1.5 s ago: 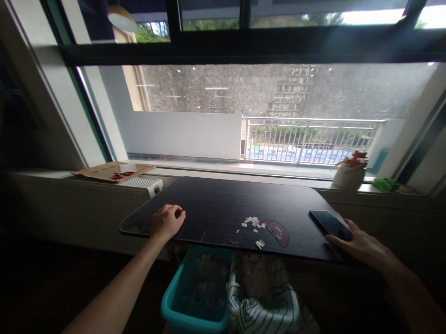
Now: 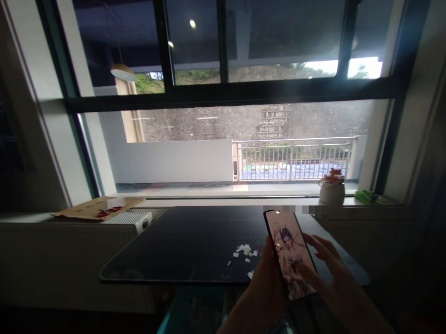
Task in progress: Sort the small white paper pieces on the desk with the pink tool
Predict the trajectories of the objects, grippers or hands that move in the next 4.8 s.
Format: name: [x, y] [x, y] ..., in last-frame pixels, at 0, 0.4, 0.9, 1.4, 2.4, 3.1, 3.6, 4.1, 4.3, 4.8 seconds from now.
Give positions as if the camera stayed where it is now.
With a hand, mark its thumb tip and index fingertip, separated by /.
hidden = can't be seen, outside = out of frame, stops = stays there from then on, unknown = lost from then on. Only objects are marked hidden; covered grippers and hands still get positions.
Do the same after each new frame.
black smartphone: [291, 253] [302, 261] [300, 255] [298, 254] [315, 235] [307, 244] [311, 252] stops
pink protractor: [268, 258] [268, 258] [268, 258] [268, 258] [268, 258] [268, 258] [264, 254] [265, 249] [265, 251] [255, 267]
left hand: [274, 234]/[305, 238] [279, 237]/[312, 247] [277, 236]/[304, 252] [276, 234]/[305, 249] [267, 227]/[272, 225] [177, 241]/[176, 239] [181, 245]/[180, 245] stops
right hand: [301, 260]/[301, 238] [298, 272]/[291, 234] [314, 242]/[299, 228] [316, 268]/[306, 246] [307, 248]/[331, 224] [309, 251]/[319, 236] [266, 258]/[269, 250] [272, 253]/[272, 235] [273, 258]/[272, 252] [264, 269]/[262, 270]

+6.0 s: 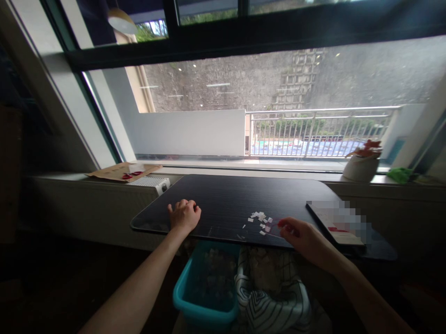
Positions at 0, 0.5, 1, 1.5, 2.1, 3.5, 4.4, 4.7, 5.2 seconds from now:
pink protractor: [276, 229] [274, 235] [278, 223] [275, 222] [277, 230] [275, 235] [257, 221] [258, 223] [260, 222]
right hand: [281, 230]/[278, 229] [279, 236]/[276, 235] [284, 228]/[281, 227] [283, 226]/[279, 225] [281, 231]/[281, 233] [279, 237]/[283, 241] [259, 223]/[258, 225] [262, 225]/[261, 228] [266, 220]/[268, 226]

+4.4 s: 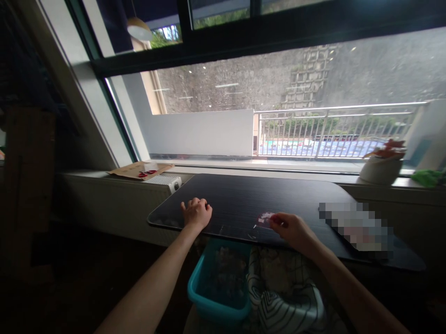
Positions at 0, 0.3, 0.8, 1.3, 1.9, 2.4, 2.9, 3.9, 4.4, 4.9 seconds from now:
pink protractor: [268, 221] [269, 223] [271, 223] [273, 230] [273, 227] [276, 233] [278, 239] [275, 236] [278, 243] [276, 221]
left hand: [208, 206]/[206, 206] [208, 205]/[206, 207] [208, 205]/[206, 206] [208, 205]/[207, 207] [208, 205]/[206, 206] [207, 205]/[206, 207] [207, 205]/[208, 203] [207, 203]/[206, 189] stops
right hand: [270, 223]/[268, 225] [272, 226]/[272, 229] [277, 221]/[278, 227] [279, 228]/[278, 234] [281, 227]/[276, 230] [285, 230]/[280, 234] [292, 238]/[287, 243] [287, 235]/[281, 238] [292, 240]/[286, 244] [286, 221]/[284, 227]

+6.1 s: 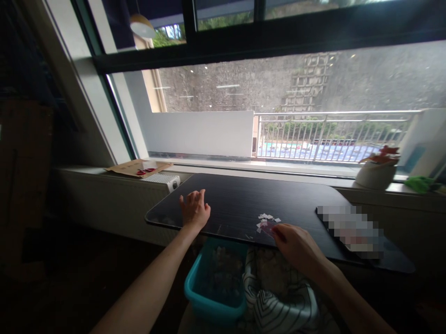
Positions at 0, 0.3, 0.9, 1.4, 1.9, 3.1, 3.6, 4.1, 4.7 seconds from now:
pink protractor: [270, 228] [262, 226] [248, 228] [253, 234] [276, 220] [279, 224] [280, 222] [280, 225] [284, 225]
right hand: [275, 232]/[273, 238] [268, 233]/[266, 238] [257, 233]/[255, 238] [264, 238]/[261, 243] [282, 224]/[283, 230] [286, 225]/[291, 233] [287, 223]/[290, 230] [288, 226]/[291, 233] [293, 226]/[296, 235]

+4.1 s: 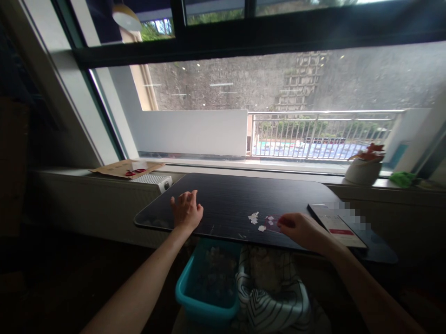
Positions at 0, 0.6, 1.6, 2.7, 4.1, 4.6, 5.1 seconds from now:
pink protractor: [273, 224] [277, 223] [277, 231] [278, 222] [275, 234] [274, 236] [278, 231]
small white paper piece: [262, 228] [262, 228] [262, 228] [262, 228] [261, 239] [261, 242] hidden
right hand: [282, 224]/[284, 231] [286, 224]/[290, 232] [284, 232]/[289, 241] [281, 225]/[285, 231] [278, 236]/[283, 241] [278, 237]/[285, 244] [283, 231]/[286, 239]

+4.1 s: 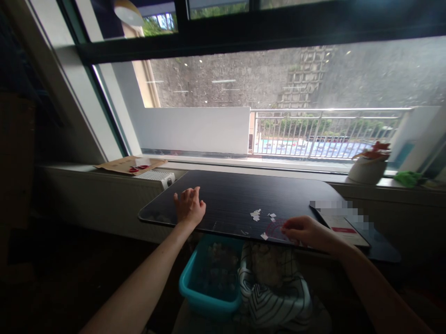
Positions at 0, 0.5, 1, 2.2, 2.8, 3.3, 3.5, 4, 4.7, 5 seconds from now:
pink protractor: [277, 231] [276, 234] [279, 228] [278, 216] [283, 235] [283, 239] [279, 228] [273, 222] [275, 235] [275, 234]
small white paper piece: hidden hidden hidden [274, 223] [272, 235] [278, 257] hidden hidden hidden hidden
small white paper piece: hidden hidden hidden [266, 223] [266, 223] [266, 223] [266, 223] [265, 225] [265, 237] [266, 238]
right hand: [280, 233]/[284, 238] [280, 234]/[287, 241] [285, 228]/[288, 236] [283, 218]/[285, 223] [292, 235]/[290, 242] [292, 241]/[292, 250] [289, 232]/[287, 238] [281, 223]/[279, 228] [285, 236]/[282, 241] [286, 234]/[284, 241]

